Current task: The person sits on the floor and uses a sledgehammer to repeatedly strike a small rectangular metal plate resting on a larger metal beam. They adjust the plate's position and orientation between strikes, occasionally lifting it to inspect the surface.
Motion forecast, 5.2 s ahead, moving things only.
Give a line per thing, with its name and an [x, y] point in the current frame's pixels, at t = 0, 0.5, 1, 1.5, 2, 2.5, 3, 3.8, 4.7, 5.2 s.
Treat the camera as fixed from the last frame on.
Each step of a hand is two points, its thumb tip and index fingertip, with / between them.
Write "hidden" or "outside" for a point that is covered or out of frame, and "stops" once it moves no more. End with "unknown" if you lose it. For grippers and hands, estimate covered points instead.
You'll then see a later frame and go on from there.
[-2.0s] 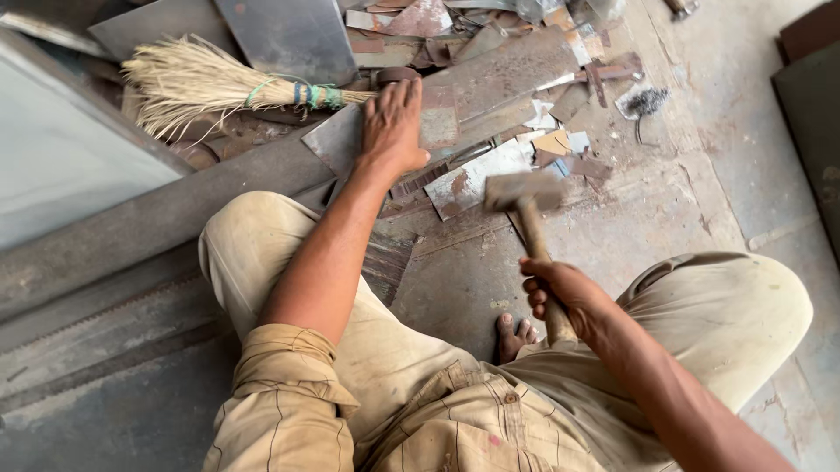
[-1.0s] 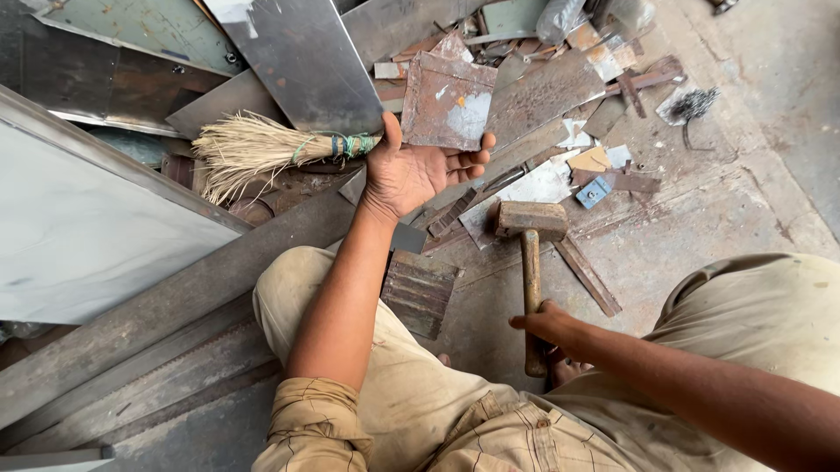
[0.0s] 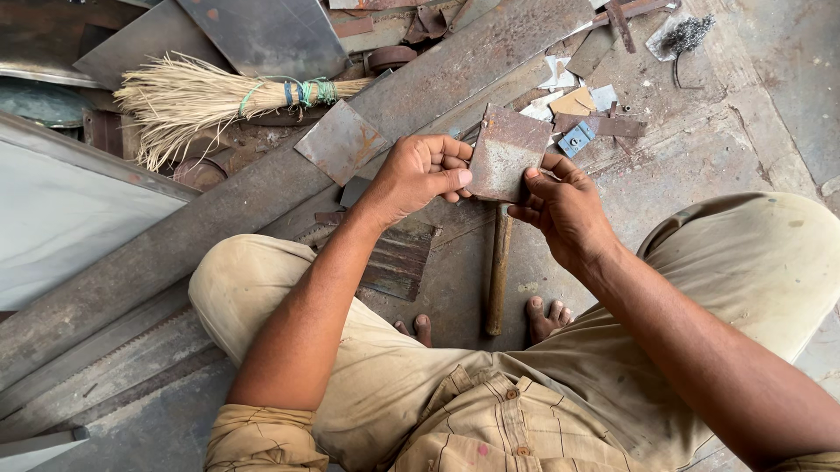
wooden mallet: [503, 223] [503, 223] [503, 223] [503, 223] [503, 223] [503, 223] [503, 223] [503, 223] [502, 207] [497, 203]
rusty brown square metal plate: [508, 155] [489, 161] [476, 175] [422, 79] [416, 86] stops
silver-grey square metal plate: [340, 142] [340, 142] [340, 142] [340, 142] [347, 139] [349, 133] [343, 134] [337, 176] [316, 155] [323, 155]
left hand: [467, 174]/[471, 155] [455, 165]/[458, 122] [468, 214]/[464, 170] [429, 127]/[412, 83] [365, 165]/[316, 110] [354, 152]/[325, 110] [352, 149]/[316, 101] [336, 169]/[334, 176] [338, 132]/[327, 115] [351, 128]/[334, 106]
right hand: [530, 171]/[523, 163] [522, 175]/[511, 168] [516, 181]/[521, 169] [510, 180]/[509, 172] [553, 178]/[534, 171] [552, 183]/[531, 175] [551, 179]/[529, 176] [518, 202]/[497, 196] [474, 221]/[501, 219] [483, 223]/[490, 237]

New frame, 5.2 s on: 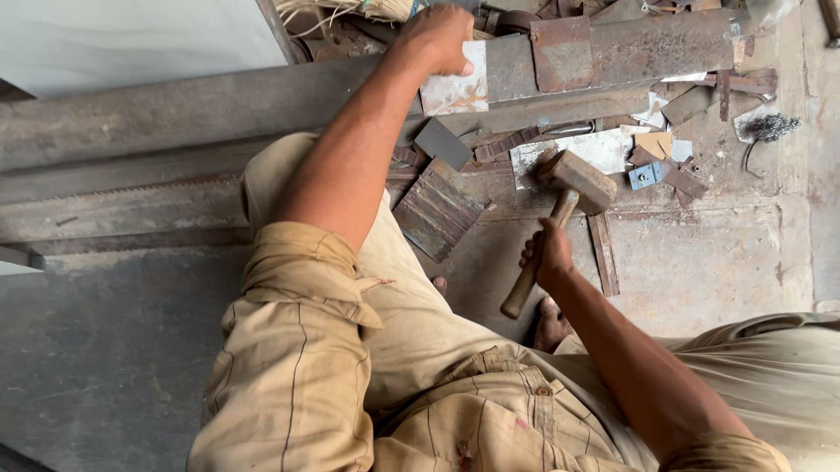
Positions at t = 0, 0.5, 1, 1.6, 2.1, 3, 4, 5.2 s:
wooden mallet: [566, 205] [580, 172] [567, 177] [473, 210] [457, 208] [488, 195] [464, 194] [515, 202]
right hand: [538, 219]/[538, 235] [538, 202]/[544, 215] [521, 206]/[527, 218] [483, 232]/[489, 217] [472, 228]/[478, 221] [488, 219]/[498, 205] [479, 216]/[485, 209] [562, 176]/[564, 178]

